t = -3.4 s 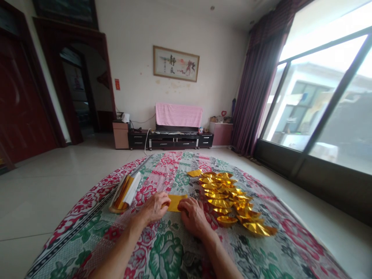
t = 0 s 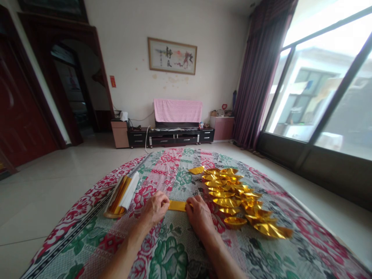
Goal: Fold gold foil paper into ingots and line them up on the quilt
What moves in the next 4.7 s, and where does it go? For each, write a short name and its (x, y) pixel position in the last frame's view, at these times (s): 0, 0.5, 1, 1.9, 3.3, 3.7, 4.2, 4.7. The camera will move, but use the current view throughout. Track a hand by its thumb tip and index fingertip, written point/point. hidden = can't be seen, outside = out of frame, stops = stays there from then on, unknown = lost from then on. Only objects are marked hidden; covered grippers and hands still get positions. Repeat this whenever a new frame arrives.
left hand: (166, 203)/(168, 205) (166, 202)/(169, 205) (166, 202)/(169, 205) (166, 203)/(168, 205) (165, 202)/(167, 204) (165, 202)/(168, 204) (165, 202)/(170, 204) (176, 206)/(171, 202)

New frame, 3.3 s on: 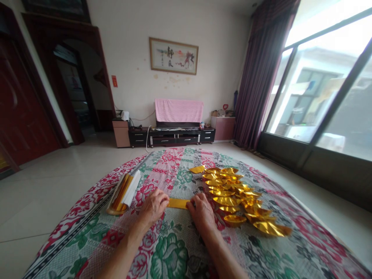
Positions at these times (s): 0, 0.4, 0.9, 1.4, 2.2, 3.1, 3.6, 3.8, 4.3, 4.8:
left hand: (166, 200)/(168, 202) (165, 200)/(168, 202) (166, 200)/(171, 202) (177, 204)/(171, 200) (162, 204)/(169, 203) (165, 204)/(168, 201) (161, 205)/(168, 199) (161, 205)/(168, 199) (166, 203)/(171, 205) (170, 199)/(171, 201)
right hand: (191, 202)/(190, 206) (190, 202)/(190, 205) (190, 201)/(188, 204) (188, 204)/(189, 205) (194, 204)/(188, 207) (191, 205)/(187, 199) (192, 205)/(188, 201) (192, 205)/(189, 203) (194, 207)/(189, 203) (195, 204)/(191, 198)

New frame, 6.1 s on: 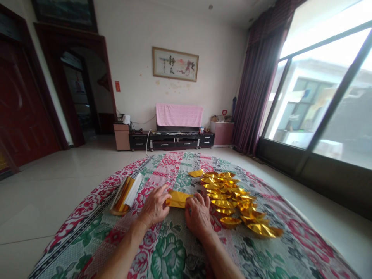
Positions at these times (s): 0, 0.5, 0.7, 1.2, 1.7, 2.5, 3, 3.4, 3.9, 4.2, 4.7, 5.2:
left hand: (167, 204)/(172, 199) (173, 210)/(177, 212) (174, 208)/(177, 212) (175, 205)/(177, 209) (174, 205)/(175, 206) (170, 205)/(173, 206) (168, 204)/(171, 205) stops

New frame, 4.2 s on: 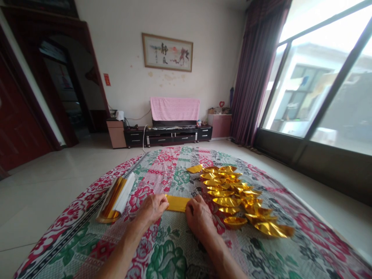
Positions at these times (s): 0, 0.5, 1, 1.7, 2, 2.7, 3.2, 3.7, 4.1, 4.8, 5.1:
left hand: (166, 203)/(167, 206) (166, 203)/(166, 205) (166, 203)/(166, 206) (166, 203)/(166, 206) (166, 203)/(166, 205) (166, 203)/(166, 205) (163, 204)/(162, 206) (161, 194)/(162, 193) (171, 205)/(172, 205) (169, 207)/(169, 205) (164, 207)/(167, 205)
right hand: (190, 205)/(188, 210) (190, 205)/(188, 210) (192, 205)/(188, 210) (186, 209)/(183, 212) (182, 206)/(182, 213) (187, 206)/(181, 210) (180, 206)/(182, 208) (180, 207)/(182, 209) (183, 205)/(183, 208) (185, 206)/(184, 209) (189, 205)/(185, 208)

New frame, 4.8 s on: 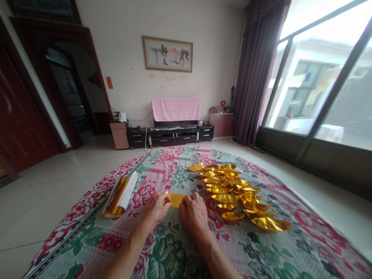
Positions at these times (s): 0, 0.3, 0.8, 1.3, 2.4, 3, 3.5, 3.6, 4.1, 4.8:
gold foil paper sheet: (176, 200) (177, 201) (177, 201) (176, 199) (176, 198) (173, 197) (172, 206) (172, 207) (171, 216) (169, 217)
left hand: (170, 203)/(170, 202) (165, 204)/(168, 202) (161, 201)/(168, 200) (159, 200)/(166, 196) (164, 193)/(167, 193) (159, 186)/(162, 187) (162, 197)/(166, 184) (162, 199)/(167, 185) (166, 203)/(176, 185) (161, 203)/(171, 189)
right hand: (185, 203)/(184, 205) (189, 201)/(186, 205) (193, 204)/(187, 206) (194, 204)/(189, 199) (191, 201)/(187, 200) (180, 215)/(175, 215) (184, 206)/(179, 202) (184, 207)/(179, 203) (182, 216)/(173, 213) (178, 221)/(170, 218)

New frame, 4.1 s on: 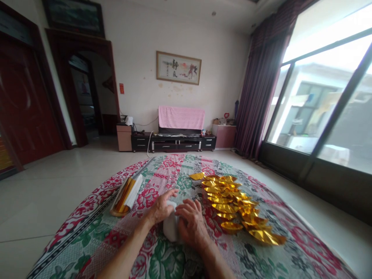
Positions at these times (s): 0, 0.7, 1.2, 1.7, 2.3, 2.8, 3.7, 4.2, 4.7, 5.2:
gold foil paper sheet: (173, 219) (171, 220) (174, 223) (177, 220) (181, 209) (180, 209) (181, 208) (181, 206) (178, 204) (177, 207)
left hand: (169, 207)/(179, 191) (164, 207)/(174, 194) (170, 216)/(175, 211) (174, 212)/(177, 215) (175, 207)/(177, 207) (176, 209)/(178, 212) (178, 214)/(181, 213) (177, 213)/(179, 209) (173, 213)/(177, 213) (170, 207)/(179, 202)
right hand: (184, 221)/(175, 217) (180, 225)/(172, 221) (187, 218)/(180, 208) (187, 214)/(183, 210) (194, 225)/(183, 213) (188, 225)/(182, 223) (190, 209)/(194, 195) (184, 211)/(184, 199) (180, 213)/(177, 205) (179, 215)/(179, 207)

